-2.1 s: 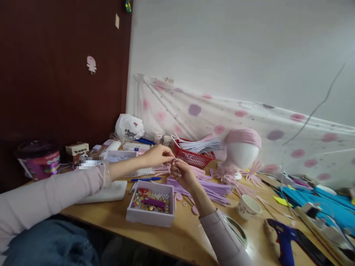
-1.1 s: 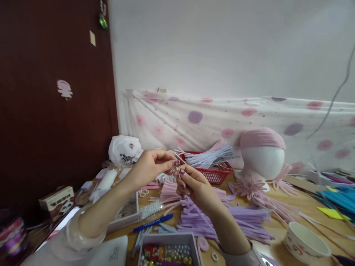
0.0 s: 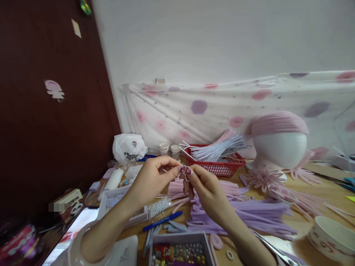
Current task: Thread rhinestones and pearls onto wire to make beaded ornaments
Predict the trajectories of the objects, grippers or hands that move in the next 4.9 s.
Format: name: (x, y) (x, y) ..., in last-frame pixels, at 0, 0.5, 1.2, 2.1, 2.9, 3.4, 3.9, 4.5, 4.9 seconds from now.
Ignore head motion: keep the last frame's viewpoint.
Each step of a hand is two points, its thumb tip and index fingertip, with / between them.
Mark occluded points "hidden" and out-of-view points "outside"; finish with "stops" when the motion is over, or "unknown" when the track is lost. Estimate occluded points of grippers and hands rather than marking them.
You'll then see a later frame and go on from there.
beaded wire loop: (184, 172) (187, 170) (183, 171) (183, 172) (184, 175) (185, 180) (183, 175) (184, 169) (183, 171)
left hand: (183, 168)/(184, 171) (183, 167)/(186, 174) (182, 166)/(189, 173) (177, 166)/(176, 179) (177, 168)/(174, 180) (176, 169)/(172, 183) (176, 165)/(173, 178) (178, 162)/(176, 174) (177, 162)/(176, 174)
right hand: (185, 168)/(188, 188) (183, 172)/(184, 176) (184, 173)/(183, 176) (183, 175)/(185, 179) (183, 175)/(184, 179) (183, 178)/(184, 178) (185, 176)/(184, 176) (189, 169)/(188, 174) (185, 173)/(187, 184)

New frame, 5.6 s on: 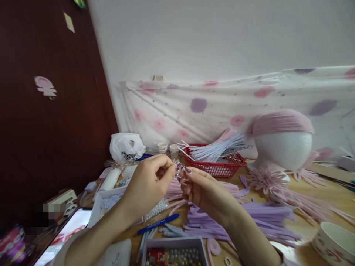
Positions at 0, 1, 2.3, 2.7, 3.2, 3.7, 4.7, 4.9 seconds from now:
beaded wire loop: (180, 173) (191, 178) (185, 175) (185, 175) (185, 177) (184, 182) (185, 173) (184, 174)
left hand: (174, 166)/(173, 178) (183, 166)/(183, 180) (178, 167)/(174, 182) (178, 167)/(171, 186) (176, 166)/(169, 184) (178, 167)/(173, 186) (178, 171)/(180, 177) (177, 174)/(182, 175)
right hand: (185, 171)/(182, 176) (191, 172)/(189, 180) (189, 176)/(183, 172) (183, 182)/(181, 183) (181, 183)/(179, 184) (183, 176)/(185, 179) (184, 171)/(186, 175) (184, 174)/(185, 175)

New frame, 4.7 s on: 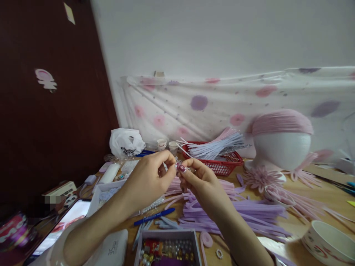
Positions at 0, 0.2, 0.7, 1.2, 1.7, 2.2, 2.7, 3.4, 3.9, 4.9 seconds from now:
left hand: (174, 166)/(175, 172) (173, 168)/(178, 170) (170, 164)/(172, 171) (171, 168)/(174, 176) (173, 168)/(176, 177) (173, 167)/(176, 175) (171, 164)/(175, 170) (170, 169)/(175, 180) (169, 166)/(176, 171) (173, 165)/(174, 171)
right hand: (179, 166)/(182, 170) (179, 168)/(181, 170) (181, 163)/(182, 171) (179, 165)/(181, 173) (180, 164)/(181, 171) (178, 164)/(179, 172) (181, 162)/(180, 170) (179, 165)/(179, 170) (182, 162)/(184, 169) (181, 169)/(180, 162)

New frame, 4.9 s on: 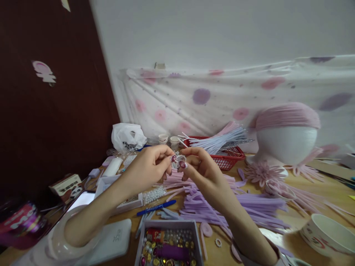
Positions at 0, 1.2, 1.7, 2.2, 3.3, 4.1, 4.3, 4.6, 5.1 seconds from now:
beaded wire loop: (180, 160) (184, 169) (184, 167) (182, 167) (194, 167) (189, 167) (188, 169) (190, 166) (188, 170)
left hand: (174, 159)/(175, 165) (178, 169)/(180, 173) (179, 171)/(176, 173) (180, 170)/(177, 173) (185, 174)/(187, 173) (183, 175)/(187, 179) (182, 174)/(183, 183) (182, 169)/(185, 174) (184, 171)/(183, 178)
right hand: (182, 162)/(181, 156) (183, 171)/(180, 172) (186, 168)/(181, 170) (185, 166)/(186, 176) (196, 169)/(187, 160) (189, 167)/(190, 171) (188, 167)/(188, 172) (201, 168)/(189, 161) (194, 173)/(183, 167)

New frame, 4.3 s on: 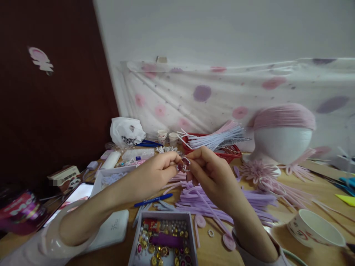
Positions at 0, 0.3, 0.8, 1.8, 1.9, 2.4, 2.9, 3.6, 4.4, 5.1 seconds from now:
beaded wire loop: (186, 163) (188, 160) (186, 164) (186, 165) (188, 165) (188, 169) (187, 162) (185, 163) (186, 167) (190, 156)
left hand: (180, 168)/(181, 176) (181, 163)/(183, 167) (182, 165)/(181, 171) (177, 165)/(181, 170) (177, 165)/(181, 169) (185, 170)/(182, 176) (181, 168)/(183, 173) (180, 168)/(180, 175) (180, 169)/(181, 176) (182, 159)/(185, 165)
right hand: (186, 161)/(186, 166) (198, 163)/(188, 155) (191, 167)/(181, 161) (185, 159)/(193, 175) (187, 159)/(194, 174) (189, 171)/(188, 177) (189, 155)/(196, 177) (185, 159)/(195, 176) (188, 153)/(195, 174) (193, 155)/(191, 165)

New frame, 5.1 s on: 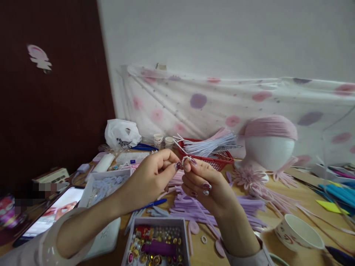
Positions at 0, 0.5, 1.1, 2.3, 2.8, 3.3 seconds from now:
beaded wire loop: (187, 161) (186, 163) (189, 161) (190, 166) (195, 183) (205, 234)
left hand: (179, 164)/(182, 170) (181, 164)/(181, 171) (183, 166)/(185, 162) (185, 162)/(188, 163) (189, 181)/(190, 181) (200, 223)/(203, 229)
right hand: (190, 161)/(188, 170) (190, 163)/(196, 177) (192, 157)/(194, 167) (194, 161)/(191, 169) (211, 168)/(214, 179) (219, 229)/(227, 242)

